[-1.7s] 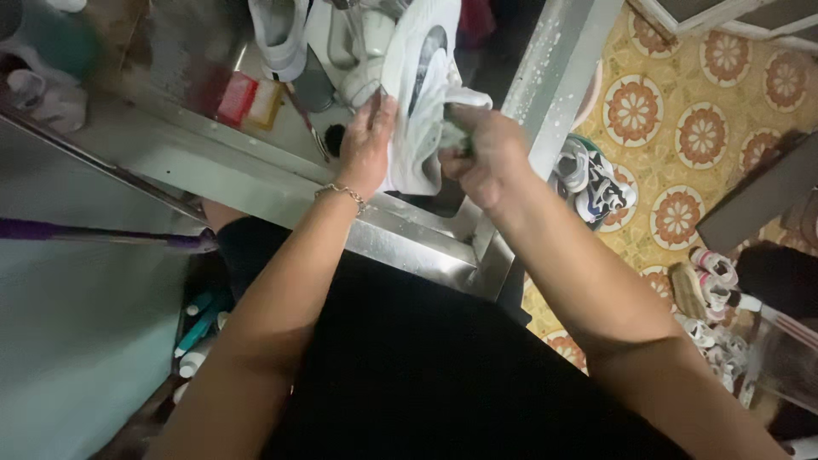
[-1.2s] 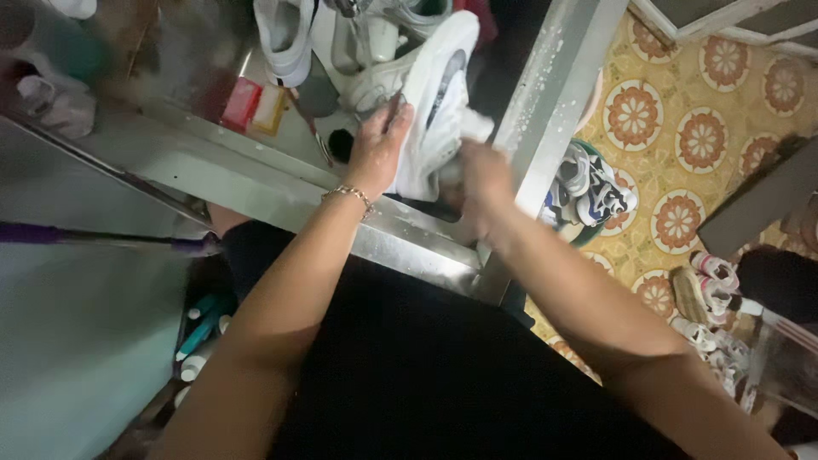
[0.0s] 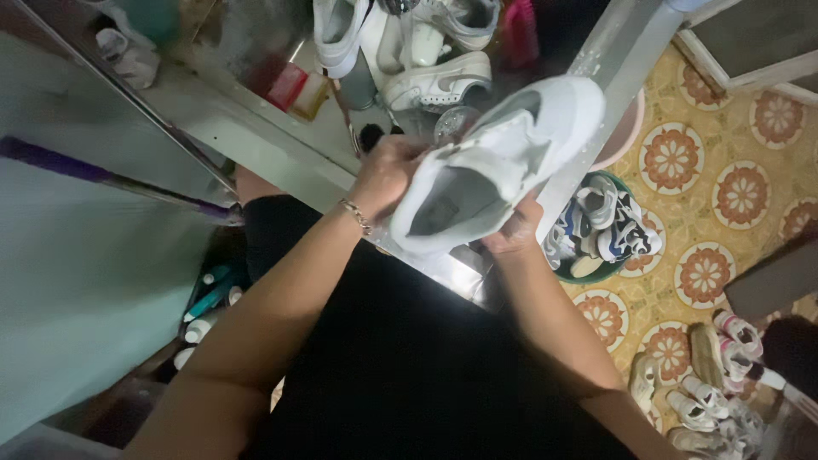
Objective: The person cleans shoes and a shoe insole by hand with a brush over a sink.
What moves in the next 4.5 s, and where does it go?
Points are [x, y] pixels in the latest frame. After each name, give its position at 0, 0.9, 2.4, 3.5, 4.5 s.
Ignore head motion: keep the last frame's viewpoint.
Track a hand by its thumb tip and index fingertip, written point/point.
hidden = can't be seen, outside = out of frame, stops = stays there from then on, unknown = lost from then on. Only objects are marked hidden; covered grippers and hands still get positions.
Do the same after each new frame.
white sneaker with dark swoosh: [498, 164] [330, 216] [400, 257] [413, 256] [430, 225]
green scrub brush: hidden [470, 112] [404, 195] [416, 187] [482, 180]
left hand: [441, 155]/[443, 157] [323, 148]/[330, 121] [431, 153]/[427, 160] [434, 158]/[432, 151] [413, 208]/[408, 202]
right hand: [528, 183]/[495, 153] [472, 127]/[488, 108] [383, 172]/[404, 175] [397, 161]/[413, 169] [443, 196]/[456, 170]

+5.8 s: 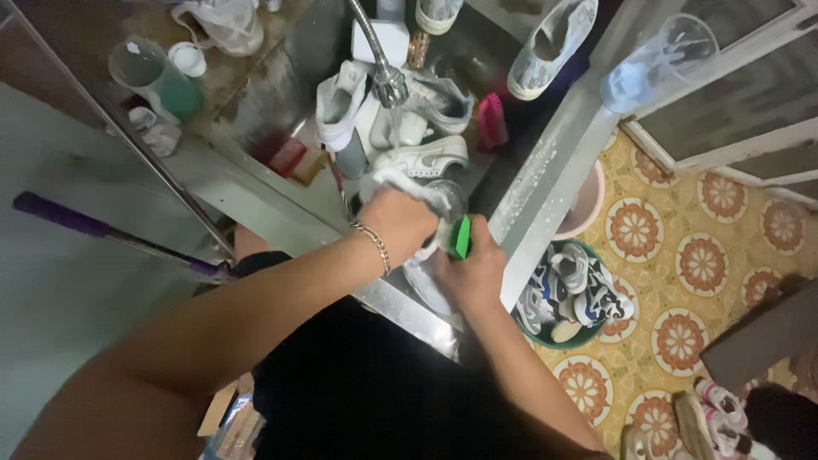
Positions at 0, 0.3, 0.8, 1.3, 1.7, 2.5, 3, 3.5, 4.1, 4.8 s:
white sneaker with dark swoosh: [427, 256] [399, 219] [387, 144] [331, 151] stops
green scrub brush: [461, 236] [447, 198] [449, 158] hidden hidden [396, 252] [393, 264] [414, 249] [403, 260] [408, 265]
white shoe insole: hidden [377, 165] [313, 166] [328, 186] [296, 208] [378, 252] [390, 250] [403, 234] [399, 249] [405, 246]
left hand: [411, 229]/[414, 228] [375, 195]/[364, 179] [308, 177]/[307, 162] [315, 164]/[321, 169] [288, 220]/[278, 216] [376, 292]/[375, 262] [395, 280]/[390, 242] [397, 284]/[396, 251] [397, 285]/[385, 240] [400, 289]/[385, 235]
right hand: [447, 248]/[461, 228] [432, 214]/[446, 189] [418, 161]/[439, 155] [424, 196]/[434, 186] [445, 206]/[457, 189] [382, 263]/[391, 250] [383, 270]/[389, 258] [393, 266]/[396, 254] [393, 266]/[396, 256] [395, 281]/[395, 263]

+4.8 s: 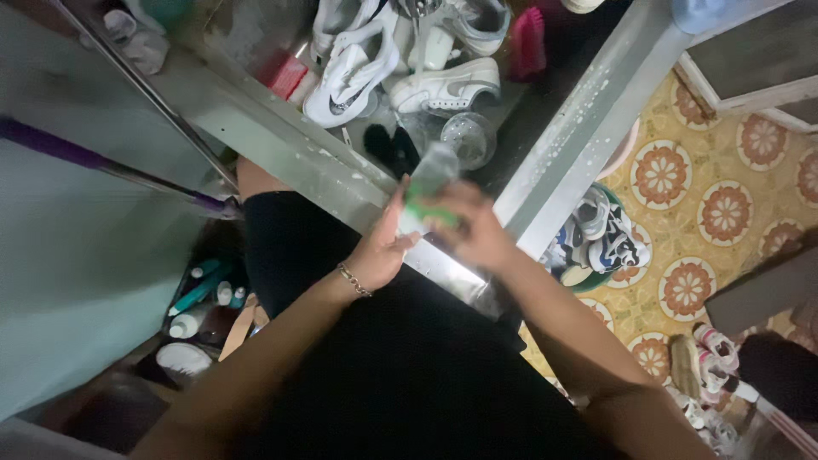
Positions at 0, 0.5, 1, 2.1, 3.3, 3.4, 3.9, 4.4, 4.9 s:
green scrub brush: [431, 211] [421, 228] [413, 232] [396, 225] [420, 200] [418, 193] [427, 196] [423, 198] [406, 212]
white shoe insole: [426, 188] [423, 192] [426, 196] [418, 189] [410, 214] [405, 215] [412, 212] [407, 217] [414, 195]
left hand: [419, 234]/[404, 176] [415, 238]/[393, 181] [414, 231]/[393, 176] [414, 244]/[415, 232] [420, 241]/[418, 218] [417, 242]/[411, 220] [418, 235]/[420, 213] [418, 238]/[418, 213] [415, 247]/[415, 219]
right hand: [416, 227]/[416, 207] [413, 241]/[416, 224] [401, 241]/[402, 224] [388, 233]/[388, 218] [404, 213]/[406, 204] [402, 207]/[407, 198] [406, 219]/[407, 203] [405, 224]/[398, 208] [397, 229]/[398, 216]

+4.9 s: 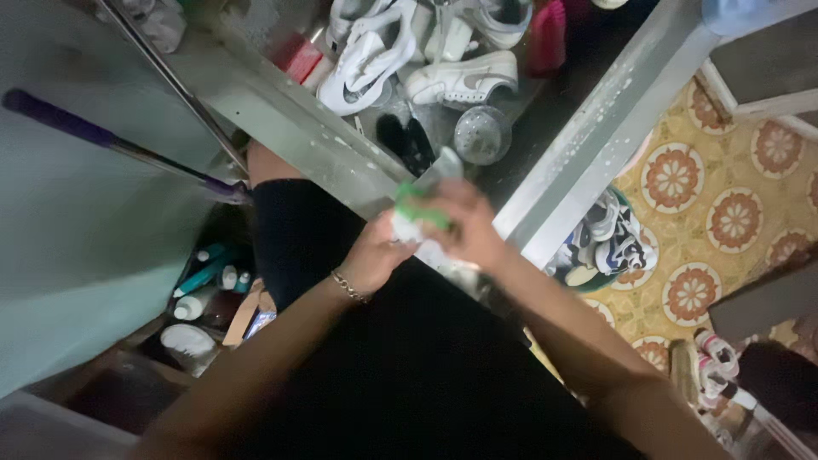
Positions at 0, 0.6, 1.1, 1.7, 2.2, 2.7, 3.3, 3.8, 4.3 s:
green scrub brush: [419, 210] [424, 208] [404, 232] [483, 173] [477, 161] [473, 147] [470, 134] [435, 188] [446, 182]
white shoe insole: [427, 192] [426, 193] [424, 192] [417, 174] [427, 155] [365, 162] [390, 168] [420, 178] [423, 173]
left hand: [425, 245]/[426, 216] [429, 243]/[427, 216] [424, 244]/[427, 223] [414, 231]/[411, 191] [392, 181]/[382, 152] [340, 203]/[320, 188] [379, 229]/[371, 178] [430, 211]/[420, 164] [427, 211]/[425, 168]
right hand: [410, 226]/[410, 213] [411, 222]/[414, 205] [403, 242]/[401, 224] [473, 173]/[482, 159] [446, 200]/[474, 134] [473, 155]/[477, 148] [468, 152]/[479, 120] [426, 198]/[431, 183] [431, 198]/[433, 184]

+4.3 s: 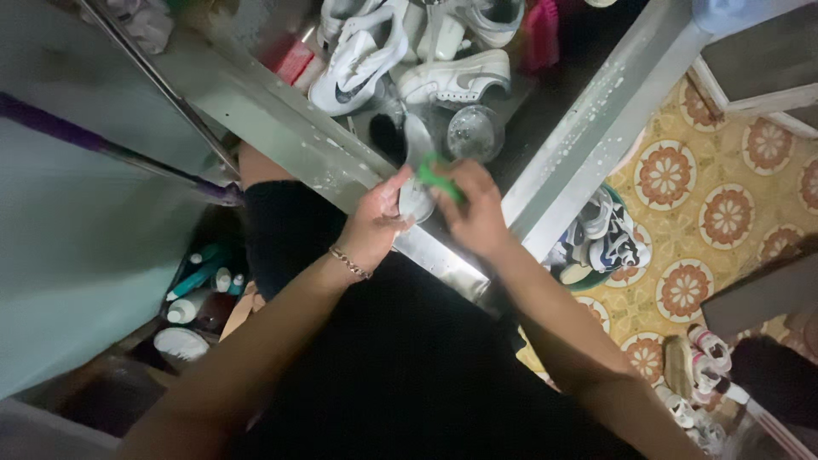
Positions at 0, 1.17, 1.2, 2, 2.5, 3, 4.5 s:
green scrub brush: [438, 181] [416, 216] [421, 214] [409, 216] [432, 184] [443, 193] [425, 206]
white shoe insole: [415, 172] [419, 176] [422, 176] [427, 173] [415, 185] [415, 176] [410, 209]
left hand: [420, 211]/[418, 167] [415, 223]/[404, 166] [414, 221]/[406, 165] [420, 217]/[419, 175] [420, 223]/[415, 176] [417, 225]/[407, 168] [416, 241]/[417, 187]
right hand: [424, 198]/[426, 183] [407, 234]/[403, 216] [412, 225]/[409, 208] [402, 227]/[398, 209] [421, 201]/[419, 186] [427, 213]/[426, 197] [418, 215]/[418, 200]

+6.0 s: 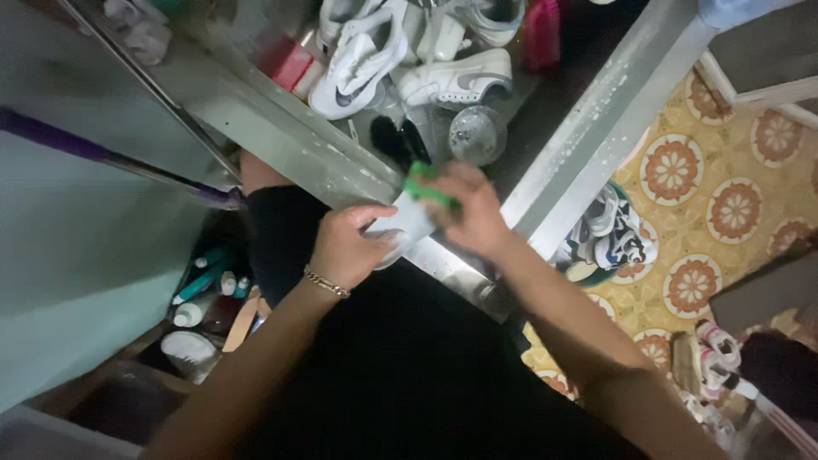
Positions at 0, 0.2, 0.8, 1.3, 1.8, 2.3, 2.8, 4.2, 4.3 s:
green scrub brush: [429, 188] [439, 180] [439, 189] [450, 196] [432, 230] [491, 164] [470, 120] [433, 205] [459, 183]
white shoe insole: [409, 217] [413, 217] [415, 216] [418, 215] [423, 214] [417, 209] [430, 173] [433, 183] [428, 191]
left hand: [400, 237]/[398, 212] [400, 238]/[397, 213] [403, 238]/[394, 216] [398, 242]/[394, 217] [400, 243]/[394, 217] [391, 238]/[386, 214] [411, 181]/[367, 117] [444, 225]/[434, 178] [446, 219]/[436, 174]
right hand: [418, 207]/[418, 193] [421, 203]/[417, 190] [425, 208]/[424, 197] [427, 216]/[429, 203] [425, 242]/[431, 229] [477, 171]/[486, 155] [432, 154]/[475, 93] [431, 217]/[433, 200] [443, 202]/[444, 187]

